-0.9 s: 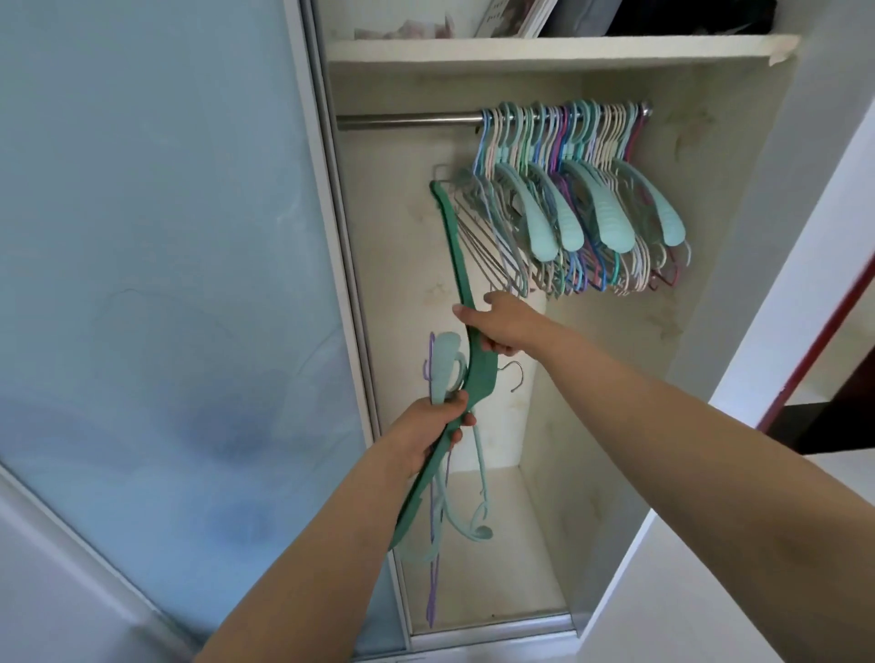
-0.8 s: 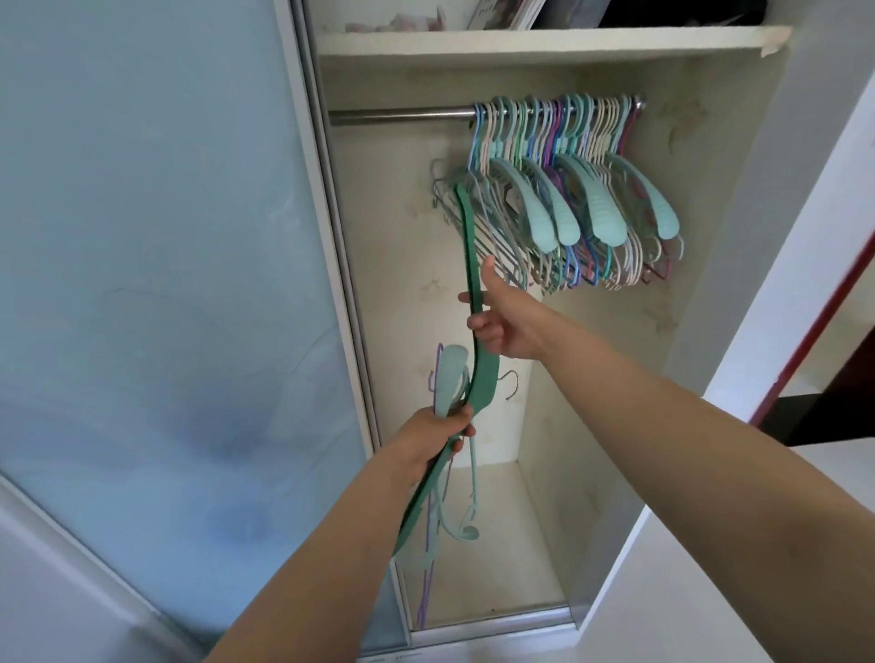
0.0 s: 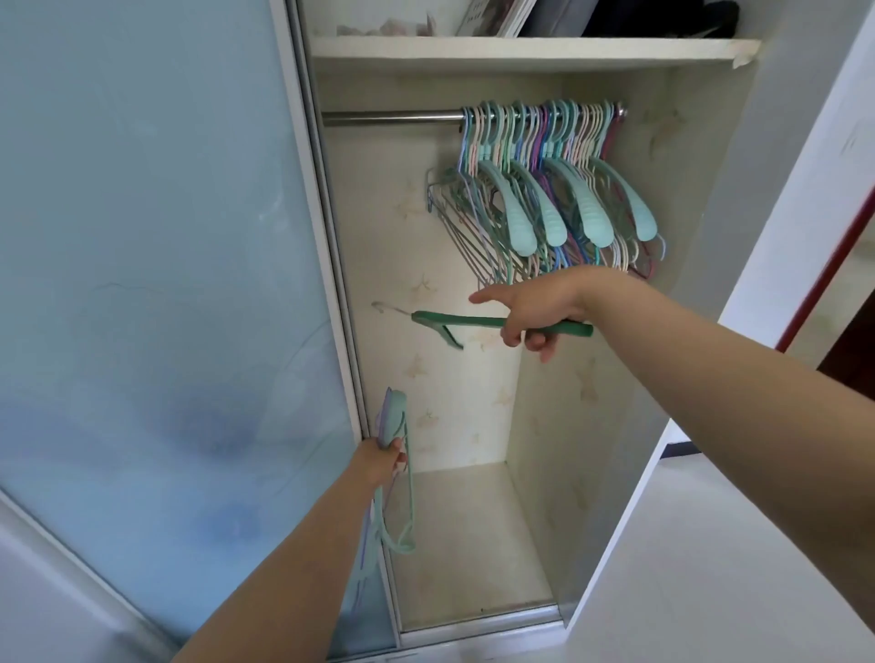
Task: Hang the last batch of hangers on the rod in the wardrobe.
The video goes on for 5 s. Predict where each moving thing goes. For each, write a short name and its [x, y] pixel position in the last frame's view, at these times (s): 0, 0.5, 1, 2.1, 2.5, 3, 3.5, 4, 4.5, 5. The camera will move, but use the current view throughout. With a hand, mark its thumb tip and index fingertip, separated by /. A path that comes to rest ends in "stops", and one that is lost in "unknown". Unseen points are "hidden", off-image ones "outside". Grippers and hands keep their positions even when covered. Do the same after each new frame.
dark green hanger: [458, 324] [455, 162] [464, 164] [454, 175] stops
mint wide-shoulder plastic hanger: [390, 485] [413, 396] [406, 363] [431, 398] [443, 391] [476, 348] [449, 373] [452, 252] [423, 171] [450, 188]
purple wire hanger: [368, 513] [415, 438] [410, 388] [445, 410] [461, 395] [403, 428] [392, 403] [389, 377] [397, 315] [416, 311]
left hand: [397, 440]/[404, 458] [380, 338]/[393, 352] [375, 290]/[399, 308] [379, 306]/[400, 315] [400, 298]/[421, 306] [408, 302]/[428, 324] [418, 322]/[415, 311] [385, 285]/[403, 295] [379, 278]/[387, 290] [366, 265]/[383, 284]
right hand: [509, 340]/[471, 311] [482, 227]/[489, 209] [493, 210]/[486, 190] [433, 436]/[458, 338] [466, 496]/[508, 423] [486, 448]/[511, 443] [475, 444]/[488, 445] [470, 304]/[468, 338] [429, 184]/[432, 207] [464, 258]/[460, 291]

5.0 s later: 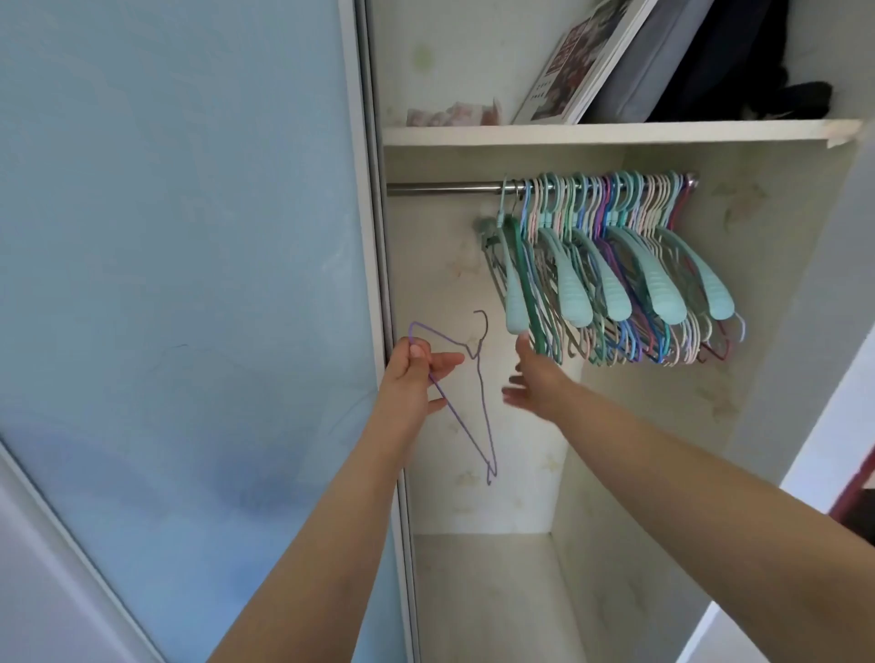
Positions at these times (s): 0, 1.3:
purple wire hanger: [465, 390] [476, 266]
left hand: [417, 339]/[432, 360] [429, 397]/[446, 382]
right hand: [517, 329]/[510, 359] [523, 325]/[522, 280]

